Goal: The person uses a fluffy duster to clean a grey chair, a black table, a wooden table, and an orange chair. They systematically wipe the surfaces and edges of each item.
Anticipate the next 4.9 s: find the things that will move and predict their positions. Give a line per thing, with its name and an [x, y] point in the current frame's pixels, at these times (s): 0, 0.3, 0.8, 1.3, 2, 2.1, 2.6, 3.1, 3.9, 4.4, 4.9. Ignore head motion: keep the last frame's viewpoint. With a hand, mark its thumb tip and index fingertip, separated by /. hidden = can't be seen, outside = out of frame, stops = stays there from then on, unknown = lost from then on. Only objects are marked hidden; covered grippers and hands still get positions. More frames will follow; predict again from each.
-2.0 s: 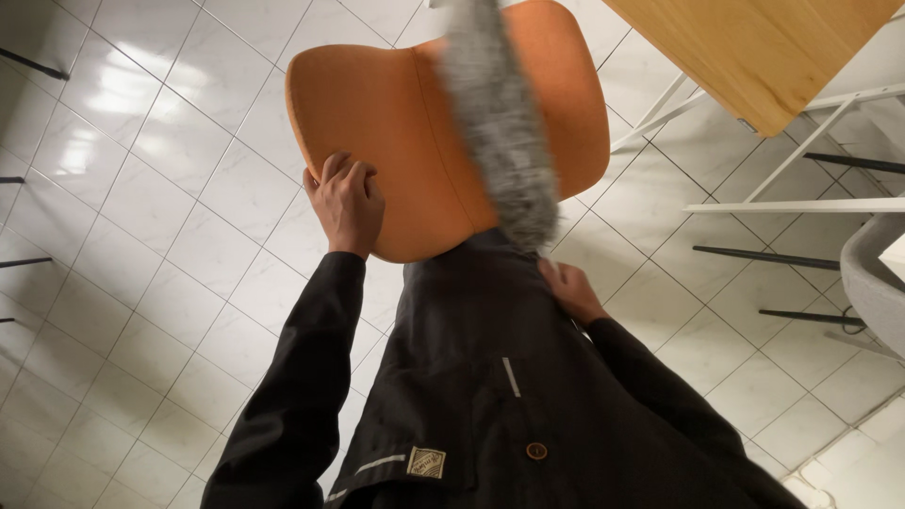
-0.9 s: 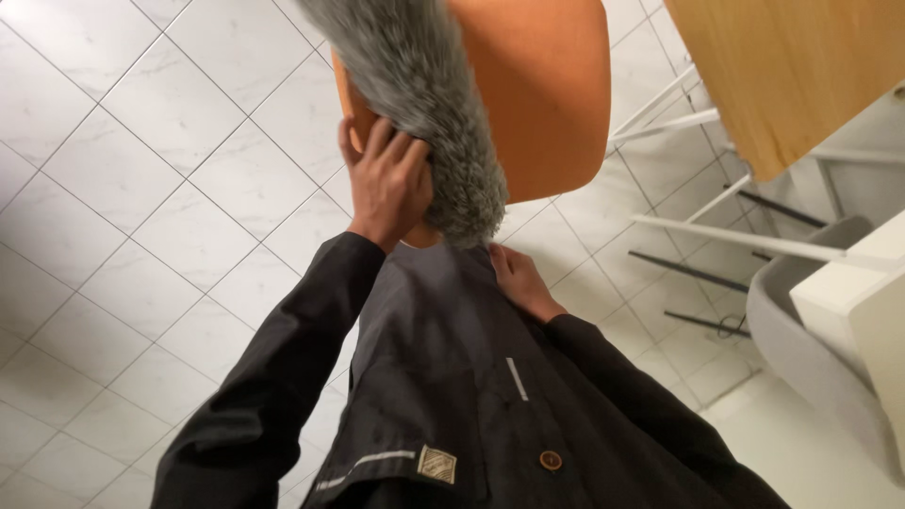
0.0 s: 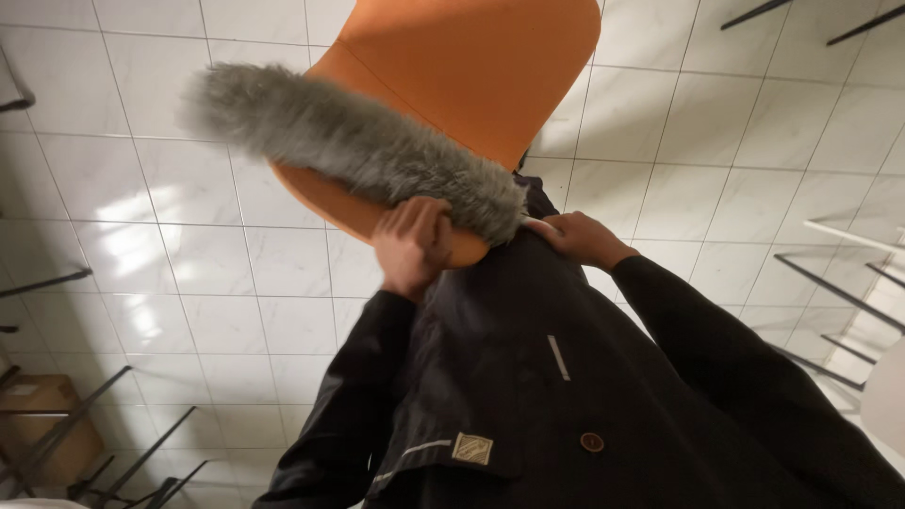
fluffy grey duster: [371, 150] [427, 121] [644, 62] [592, 76] [489, 61] [414, 98] [334, 85] outside [489, 87] [543, 55] [590, 115]
left hand: [435, 209]/[440, 208] [423, 193]/[432, 194] [428, 185]/[436, 186] [428, 188]/[436, 189] [423, 186]/[431, 186] [425, 186]/[431, 186] [417, 187]/[423, 189] [417, 186]/[423, 188] [569, 250]/[570, 242] [472, 185]/[474, 183] [472, 202]/[479, 203]
right hand: [533, 222]/[541, 236] [539, 216]/[551, 240] [642, 135]/[644, 169] [620, 167]/[628, 186] [566, 158]/[572, 172] [533, 151]/[538, 153] [502, 160]/[515, 172] [508, 93]/[523, 129] [582, 176]/[607, 193] [602, 151]/[611, 177] [666, 190]/[675, 213]

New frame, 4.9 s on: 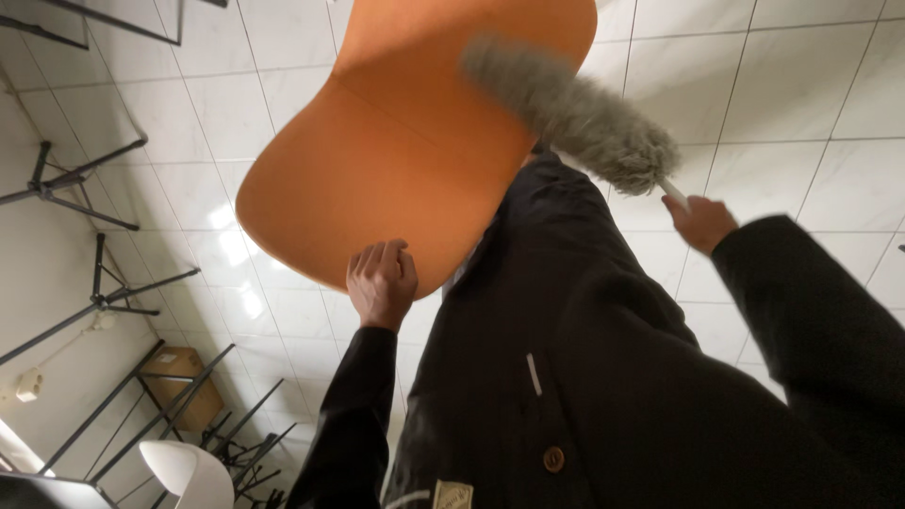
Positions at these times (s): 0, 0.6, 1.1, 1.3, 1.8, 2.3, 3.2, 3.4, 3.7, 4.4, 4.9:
fluffy grey duster: [580, 120] [527, 62] [370, 160] [377, 150] [372, 169] [373, 179] [380, 158] [356, 188] [367, 180] [363, 188] [373, 186]
left hand: [394, 245]/[402, 246] [378, 243]/[386, 244] [309, 229]/[271, 223] [300, 245]/[246, 244] [297, 249]/[243, 247] [304, 254]/[248, 239] [278, 262]/[281, 257] [283, 267]/[309, 286] stops
right hand: [667, 200]/[683, 224] [567, 159]/[595, 188] [452, 224]/[484, 237] [465, 229]/[493, 259] [444, 252]/[467, 267] [462, 264]/[490, 283] [454, 254]/[481, 280] [460, 274]/[484, 293] [444, 268]/[472, 286] [458, 276]/[487, 290] [465, 270]/[493, 290]

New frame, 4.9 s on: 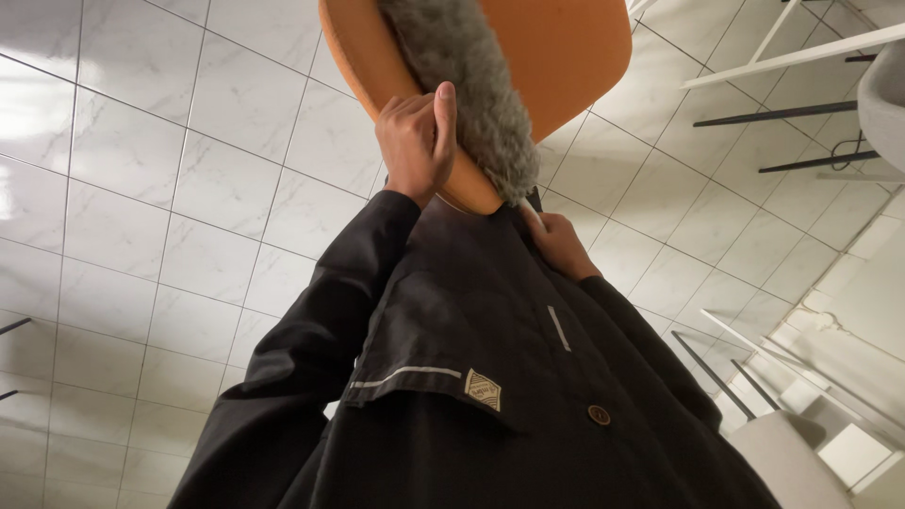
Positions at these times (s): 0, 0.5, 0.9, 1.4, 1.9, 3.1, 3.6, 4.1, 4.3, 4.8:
fluffy grey duster: [464, 82] [469, 80] [431, 70] [440, 80] [449, 93] [503, 51] [501, 20] [559, 87] [582, 89] [524, 14]
left hand: [446, 86]/[435, 135] [446, 83]/[436, 132] [447, 84]/[438, 134] [446, 85]/[439, 133] [433, 84]/[444, 101] [472, 56]/[472, 89] [466, 61]/[468, 92] [471, 55]/[473, 87] [463, 59]/[469, 90] [463, 61]/[465, 85]
right hand: [524, 206]/[533, 238] [525, 207]/[531, 230] [523, 216]/[521, 236] [518, 210]/[519, 236] [518, 211]/[521, 232] [579, 157]/[580, 167] [584, 122]/[586, 135] [621, 201]/[627, 216] [631, 190]/[637, 208] [573, 101]/[579, 117]

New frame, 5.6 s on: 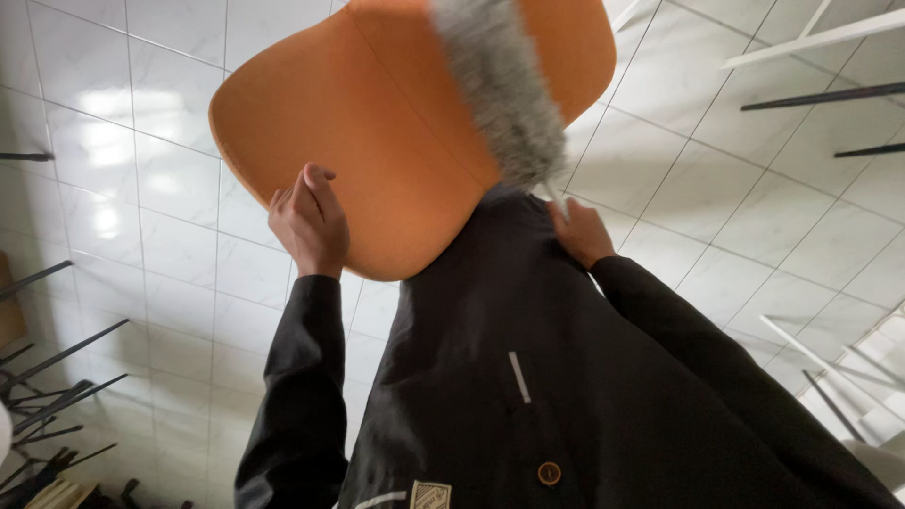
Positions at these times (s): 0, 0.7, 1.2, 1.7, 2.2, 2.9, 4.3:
fluffy grey duster: [505, 85] [422, 86] [424, 66] [377, 113] [380, 140] [388, 149] [416, 141]
left hand: [309, 167]/[331, 182] [301, 179]/[320, 195] [280, 184]/[300, 212] [278, 190]/[296, 212] [278, 201]/[302, 224] [293, 202]/[312, 230] [330, 200]/[323, 234]
right hand: [551, 210]/[563, 215] [520, 169]/[541, 173] [511, 210]/[525, 234] [455, 243]/[473, 263] [439, 270]/[449, 294] [468, 280]/[480, 309] [462, 247]/[482, 281]

